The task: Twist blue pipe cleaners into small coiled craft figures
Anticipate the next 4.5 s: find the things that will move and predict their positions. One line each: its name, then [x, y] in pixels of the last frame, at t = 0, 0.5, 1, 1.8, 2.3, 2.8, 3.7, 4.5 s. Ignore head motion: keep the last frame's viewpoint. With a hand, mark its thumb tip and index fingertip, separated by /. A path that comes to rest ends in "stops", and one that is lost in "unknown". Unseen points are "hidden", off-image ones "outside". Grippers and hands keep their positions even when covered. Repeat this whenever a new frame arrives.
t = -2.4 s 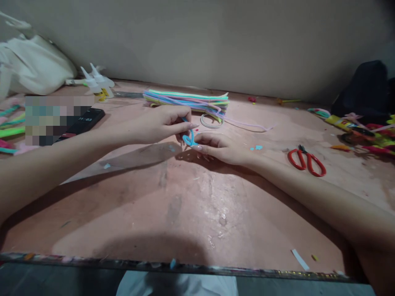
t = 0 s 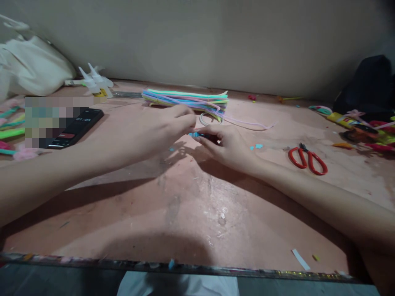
oblong coiled blue pipe cleaner figure: [194, 135] [189, 141] [199, 142] [199, 133] [197, 135] [196, 129] [194, 142] [200, 132]
right hand: [194, 137]/[188, 139] [194, 148]/[187, 148] [194, 151]/[198, 159] [192, 136]/[196, 146] [200, 140]/[198, 148] [194, 132]/[196, 144] [199, 148]/[189, 155] [197, 133]/[195, 142]

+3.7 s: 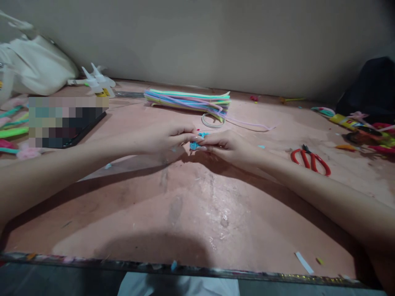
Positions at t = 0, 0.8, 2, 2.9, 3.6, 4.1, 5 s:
oblong coiled blue pipe cleaner figure: [197, 142] [202, 132] [202, 134] [205, 131] [203, 133] [200, 135] [203, 134]
left hand: [199, 136]/[188, 146] [195, 137]/[197, 139] [198, 121]/[192, 140] [195, 125]/[192, 132] [197, 131]/[190, 142] [200, 133]/[194, 142] [208, 126]/[195, 144]
right hand: [202, 148]/[192, 155] [200, 134]/[197, 143] [199, 134]/[201, 131] [208, 130]/[206, 122] [206, 128]/[204, 131] [202, 127]/[202, 129] [200, 133]/[201, 128]

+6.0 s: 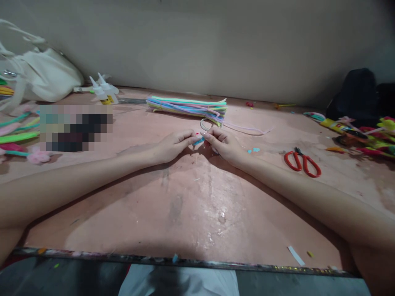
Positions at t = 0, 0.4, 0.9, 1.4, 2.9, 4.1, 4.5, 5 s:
oblong coiled blue pipe cleaner figure: [199, 141] [200, 139] [199, 139] [206, 137] [205, 154] stops
small twisted blue pipe cleaner piece: hidden hidden hidden hidden [204, 129] [201, 140] [200, 142] [199, 138]
left hand: [202, 137]/[194, 148] [201, 135]/[190, 146] [202, 133]/[193, 145] [193, 129]/[193, 136] [202, 132]/[197, 141] [202, 144]/[197, 150] [199, 143]/[196, 148] [199, 141]/[194, 146]
right hand: [201, 130]/[207, 144] [201, 125]/[206, 145] [200, 130]/[206, 145] [208, 134]/[208, 138] [203, 132]/[209, 130] [200, 134]/[204, 147] [199, 137]/[201, 145] [196, 135]/[199, 143]

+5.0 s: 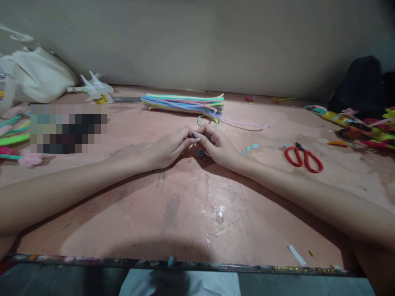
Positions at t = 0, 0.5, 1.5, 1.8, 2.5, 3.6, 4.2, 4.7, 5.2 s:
small twisted blue pipe cleaner piece: [196, 136] [196, 133] [193, 142] [192, 139] [200, 143] stops
left hand: [195, 139]/[191, 144] [196, 133]/[191, 143] [195, 134]/[186, 144] [193, 128]/[182, 143] [195, 138]/[189, 146] [179, 112]/[183, 105] [199, 113]/[207, 102] [201, 113]/[209, 107] [200, 112]/[209, 105]
right hand: [191, 133]/[195, 141] [193, 128]/[198, 139] [189, 141]/[190, 146] [189, 140]/[188, 146] [190, 146]/[189, 149] [219, 104]/[216, 104] [214, 108]/[217, 113] [209, 109]/[215, 113] [222, 88]/[231, 94]

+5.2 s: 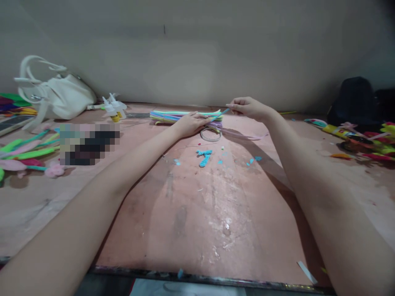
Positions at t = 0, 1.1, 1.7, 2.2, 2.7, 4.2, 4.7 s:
long blue pipe cleaner: [216, 114] [204, 127] [217, 115] [212, 120] [205, 116] [213, 148] [217, 151]
left hand: [205, 126]/[213, 119] [189, 116]/[195, 120] [186, 117]/[189, 130] [187, 132]/[184, 129] [192, 125]/[188, 128] [200, 133]/[204, 129] [198, 140]/[201, 136]
right hand: [224, 106]/[233, 110] [235, 92]/[240, 99] [255, 86]/[259, 90] [245, 109]/[245, 113] [209, 120]/[205, 115] [193, 118]/[198, 132] [196, 132]/[201, 140]

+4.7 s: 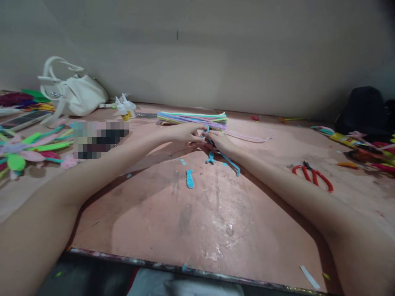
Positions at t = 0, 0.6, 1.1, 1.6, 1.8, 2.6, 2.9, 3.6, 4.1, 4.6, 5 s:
thin wire: hidden hidden hidden hidden hidden hidden hidden hidden hidden [135, 68] [205, 107]
left hand: [204, 142]/[207, 138] [205, 138]/[210, 125] [206, 135]/[210, 123] [203, 132]/[207, 127] [203, 132]/[208, 125] [194, 133]/[190, 136] [150, 114]/[149, 113] [148, 125]/[141, 126] [146, 114]/[125, 110] [123, 55]/[121, 64] [187, 103]/[188, 107]
right hand: [202, 134]/[207, 141] [204, 122]/[208, 137] [201, 125]/[208, 141] [204, 119]/[209, 144] [210, 116]/[211, 143] [202, 130]/[204, 141] [201, 132]/[199, 141] [200, 133]/[199, 142] [199, 132]/[196, 140] [198, 130]/[194, 131] [223, 94]/[217, 99]

